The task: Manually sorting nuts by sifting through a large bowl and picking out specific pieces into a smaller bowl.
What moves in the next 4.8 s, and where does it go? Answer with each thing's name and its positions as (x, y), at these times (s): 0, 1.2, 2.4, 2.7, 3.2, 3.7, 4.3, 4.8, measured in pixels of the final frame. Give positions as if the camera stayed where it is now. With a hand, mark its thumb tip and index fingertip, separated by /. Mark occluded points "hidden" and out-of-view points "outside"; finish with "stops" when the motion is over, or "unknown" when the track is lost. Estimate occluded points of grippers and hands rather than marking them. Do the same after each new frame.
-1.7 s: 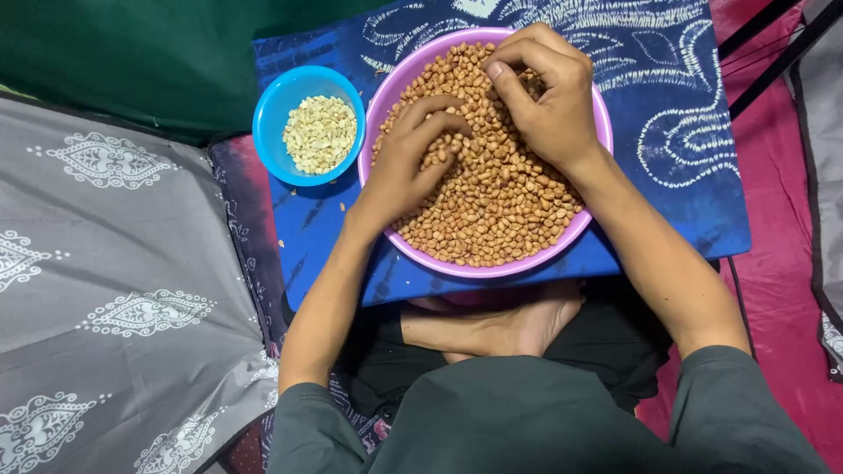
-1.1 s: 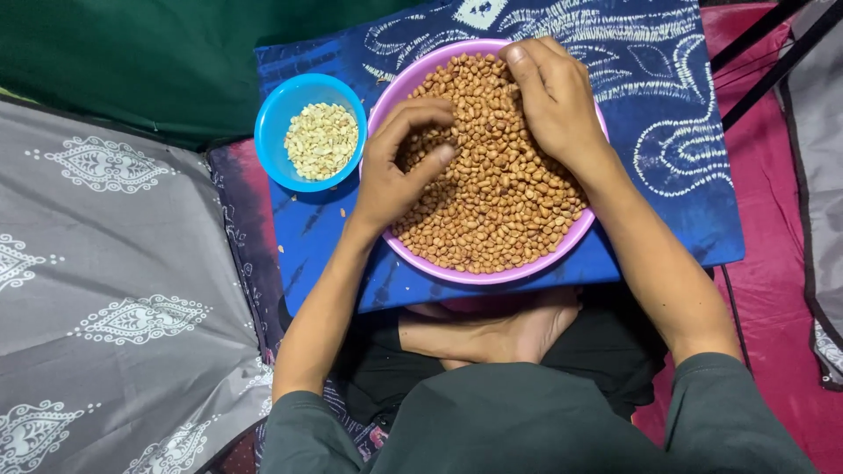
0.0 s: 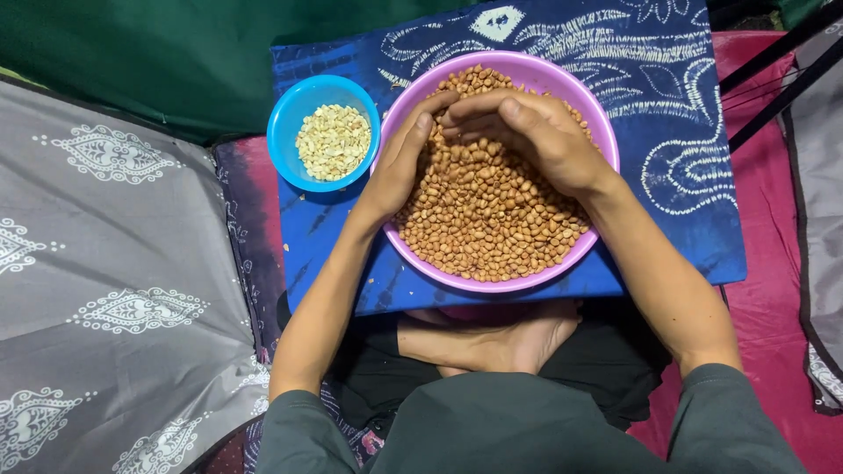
right hand: (505, 106)/(459, 110) (501, 94)/(465, 109) (509, 87)/(470, 110) (512, 95)/(460, 108) (519, 96)/(517, 104) (519, 87)/(471, 103) (496, 144)/(511, 88) (464, 181)/(458, 125)

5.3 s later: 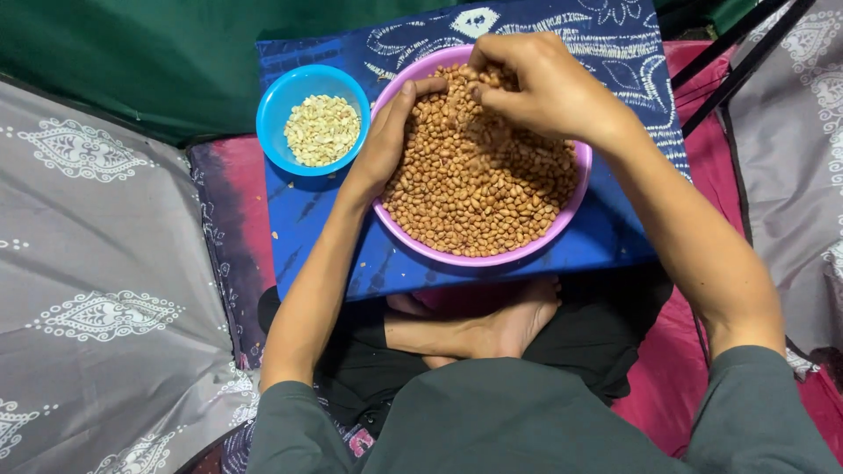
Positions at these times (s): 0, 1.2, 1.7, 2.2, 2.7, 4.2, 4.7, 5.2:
left hand: (409, 88)/(444, 86) (407, 88)/(442, 85) (410, 87)/(445, 86) (411, 89)/(446, 85) (410, 90)/(445, 88) (421, 95)/(451, 88) (427, 102)/(458, 91) (419, 94)/(458, 88)
right hand: (487, 90)/(480, 76) (502, 96)/(491, 84) (507, 88)/(493, 82) (496, 212)/(508, 115) (504, 144)/(497, 111) (537, 136)/(535, 127) (502, 98)/(483, 113) (510, 61)/(480, 94)

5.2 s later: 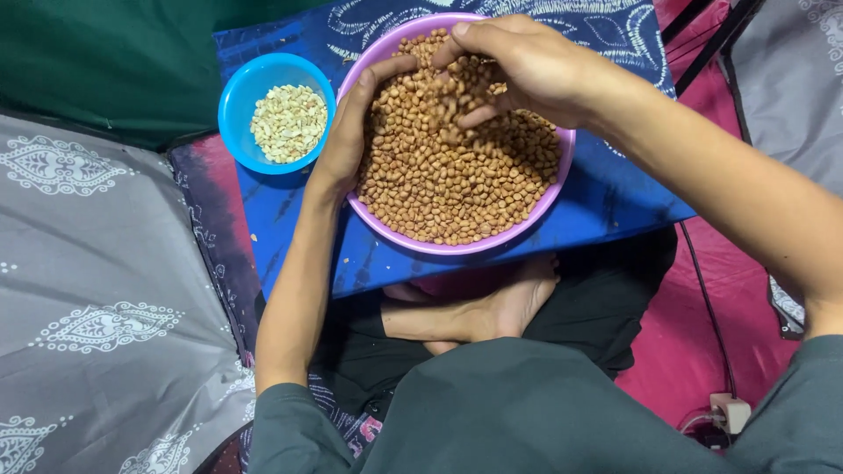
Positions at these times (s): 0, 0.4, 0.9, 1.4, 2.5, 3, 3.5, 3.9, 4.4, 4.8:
left hand: (368, 77)/(414, 64) (369, 74)/(415, 64) (432, 122)/(442, 79) (416, 81)/(422, 66) (423, 73)/(425, 55) (430, 81)/(436, 61) (366, 54)/(379, 40) (385, 135)/(378, 103) (426, 115)/(419, 82) (419, 117)/(415, 90)
right hand: (461, 30)/(436, 69) (484, 22)/(456, 49) (465, 148)/(439, 111) (503, 116)/(492, 103) (483, 103)/(478, 99) (465, 117)/(467, 109) (506, 67)/(496, 65) (467, 101)/(468, 98) (464, 114)/(458, 107) (457, 108)/(453, 100)

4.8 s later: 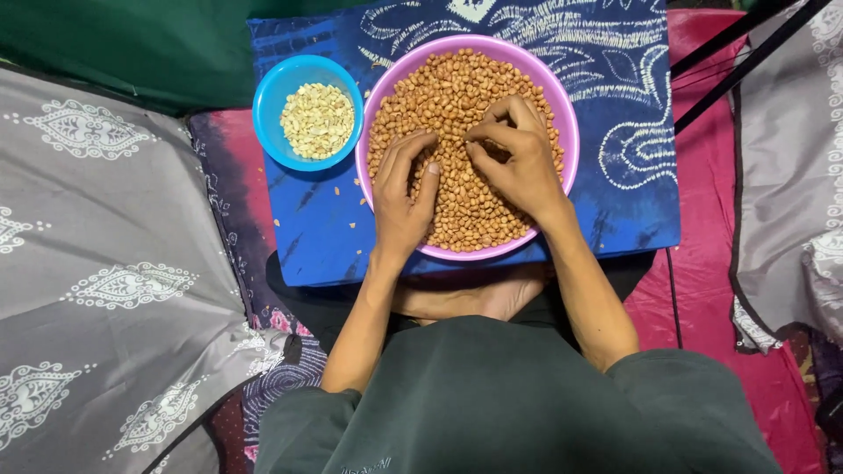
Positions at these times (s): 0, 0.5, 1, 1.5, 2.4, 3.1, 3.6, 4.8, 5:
brown peanuts: (458, 145) (458, 145) (458, 145) (458, 145) (458, 145) (460, 148) (451, 141) (461, 98) (461, 100)
left hand: (435, 163)/(434, 136) (445, 160)/(437, 144) (330, 121)/(326, 109) (428, 167)/(395, 121) (418, 169)/(375, 128) (417, 113)/(374, 78) (409, 128)/(392, 91) (472, 86)/(467, 59) (474, 91)/(470, 68)
right hand: (470, 147)/(468, 140) (450, 153)/(446, 151) (482, 140)/(476, 117) (490, 141)/(489, 123) (475, 77)/(462, 72) (399, 54)/(391, 65) (426, 59)/(413, 89) (493, 23)/(466, 37) (497, 27)/(475, 35)

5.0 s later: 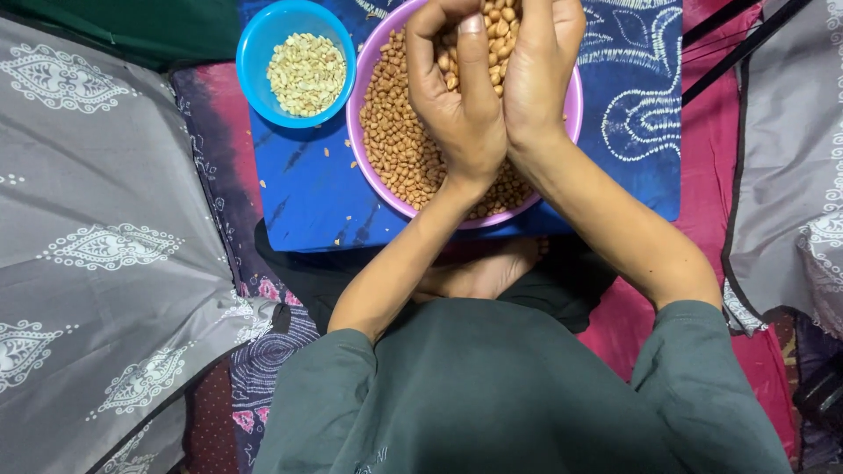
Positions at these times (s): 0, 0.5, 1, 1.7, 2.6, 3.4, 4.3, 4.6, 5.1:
brown peanuts: (477, 66) (470, 115) (471, 108) (483, 99) (476, 101) (478, 105) (477, 99) (486, 96) (486, 96)
left hand: (493, 54)/(492, 29) (452, 81)/(461, 62) (431, 118)/(416, 77) (459, 72)/(469, 31) (407, 187)/(396, 150) (449, 112)/(458, 112) (415, 64)/(453, 58) (422, 69)/(451, 55) (454, 118)/(458, 105)
right hand: outside (504, 23)/(481, 42) (530, 69)/(518, 65) (514, 25)/(479, 39) (585, 113)/(573, 114) (528, 69)/(478, 81) outside/(486, 36) (541, 20)/(496, 47) (494, 114)/(487, 104)

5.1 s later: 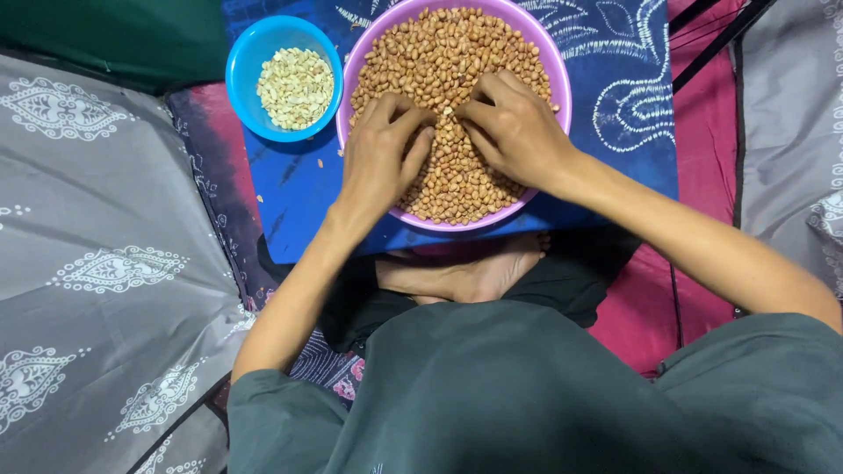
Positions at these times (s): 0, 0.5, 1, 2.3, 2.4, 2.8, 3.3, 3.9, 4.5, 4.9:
brown peanuts: (452, 108) (452, 108) (452, 108) (452, 108) (452, 108) (466, 111) (461, 109) (467, 115) (467, 127) (466, 92)
left hand: (428, 132)/(431, 119) (415, 140)/(416, 127) (413, 142)/(414, 128) (470, 237)/(469, 231) (469, 222)/(473, 214) (446, 176)/(456, 161) (430, 230)/(429, 177) (468, 181)/(435, 169) (426, 140)/(430, 125) (409, 86)/(430, 79)
right hand: (469, 123)/(462, 114) (443, 118)/(446, 111) (433, 118)/(439, 111) (507, 239)/(493, 234) (499, 227)/(487, 220) (501, 174)/(478, 165) (545, 162)/(524, 148) (507, 160)/(503, 158) (510, 108)/(486, 113) (514, 57)/(483, 59)

